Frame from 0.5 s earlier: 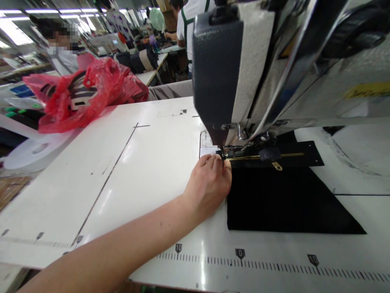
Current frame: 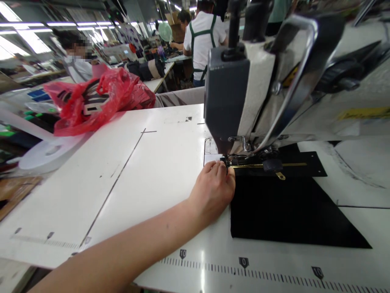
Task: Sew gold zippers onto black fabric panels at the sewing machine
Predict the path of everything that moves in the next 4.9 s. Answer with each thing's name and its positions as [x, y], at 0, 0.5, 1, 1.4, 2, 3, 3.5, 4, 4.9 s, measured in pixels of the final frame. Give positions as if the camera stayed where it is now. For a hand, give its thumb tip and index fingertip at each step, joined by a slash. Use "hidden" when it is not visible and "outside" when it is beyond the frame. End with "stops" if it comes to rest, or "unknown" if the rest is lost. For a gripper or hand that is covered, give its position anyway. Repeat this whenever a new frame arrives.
black fabric panel with gold zipper: [283, 194] [275, 194] [282, 197] [282, 195] [280, 192] [284, 191] [288, 209] [307, 230] [304, 234]
left hand: [228, 173]/[229, 173] [223, 177]/[230, 172] [225, 176]/[229, 173] [228, 174]/[229, 173] [224, 171]/[229, 171] [227, 171]/[230, 171] [226, 191]/[221, 179] [248, 188]/[240, 190] [223, 193]/[236, 187]

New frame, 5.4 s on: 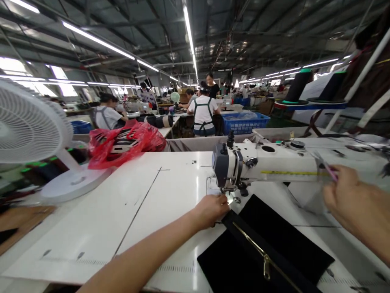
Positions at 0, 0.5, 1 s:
black fabric panel with gold zipper: [262, 251] [255, 249] [253, 246]
pink thread snips: [327, 168] [240, 223] [235, 219]
right hand: [324, 181]/[338, 172] [244, 224]/[242, 218] [234, 217]/[239, 222]

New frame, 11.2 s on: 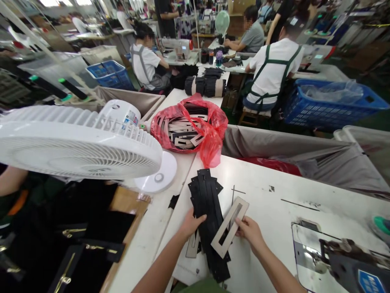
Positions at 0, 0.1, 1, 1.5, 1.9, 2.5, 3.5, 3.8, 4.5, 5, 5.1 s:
beige-backed slotted strip: [230, 227] [235, 227] [243, 219] [252, 210] [245, 213] hidden hidden hidden hidden hidden hidden
left hand: [208, 215]/[204, 206] [207, 214]/[201, 203] [206, 219]/[206, 220] [196, 209]/[195, 210] [200, 211]/[193, 204] [195, 211]/[194, 210] [203, 216]/[205, 209] [205, 214]/[206, 214] [193, 209]/[190, 208] [199, 208]/[198, 211] [198, 207]/[198, 206]
right hand: [235, 215]/[235, 221] [242, 213]/[240, 216] [241, 232]/[244, 229] [251, 215]/[252, 211] [241, 209]/[245, 210] [228, 203]/[229, 204] [211, 214]/[207, 213] [218, 213]/[213, 214] [258, 211]/[261, 208] [218, 205]/[227, 211] [224, 206]/[230, 210]

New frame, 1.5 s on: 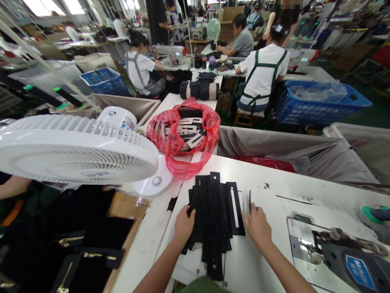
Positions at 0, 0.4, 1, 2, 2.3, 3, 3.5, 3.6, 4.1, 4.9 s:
left hand: [193, 210]/[192, 211] [198, 212]/[191, 205] [193, 212]/[192, 212] [200, 215]/[202, 210] [202, 214]/[203, 214] [190, 210]/[188, 209] [197, 209]/[196, 212] [196, 208]/[195, 208] [205, 205]/[207, 204] [199, 200]/[203, 198]
right hand: [247, 213]/[248, 209] [237, 208]/[242, 209] [224, 203]/[226, 204] [207, 212]/[204, 213] [214, 211]/[210, 213] [253, 208]/[256, 206] [215, 205]/[224, 210] [220, 205]/[227, 209] [214, 211]/[211, 216] [219, 215]/[220, 216]

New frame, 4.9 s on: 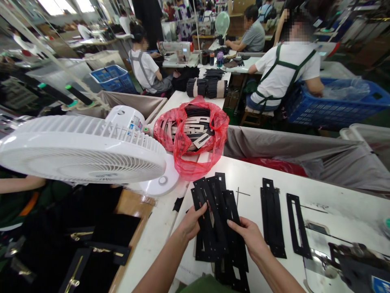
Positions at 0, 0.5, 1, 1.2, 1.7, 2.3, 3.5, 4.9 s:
bunch of black slotted strips: [219, 228] [212, 228] [225, 227] [238, 230] [220, 220] [217, 222] stops
left hand: [207, 204]/[211, 201] [191, 203]/[192, 204] [228, 212]/[231, 212] [250, 217]/[249, 214] [241, 208]/[233, 193] [193, 218]/[191, 217] [202, 208]/[201, 208] [213, 212]/[210, 208]
right hand: [229, 222]/[229, 221] [247, 214]/[247, 214] [270, 220]/[267, 221] [290, 231]/[288, 235] [273, 210]/[273, 205] [222, 211]/[226, 218] [232, 222]/[228, 222] [235, 203]/[237, 203]

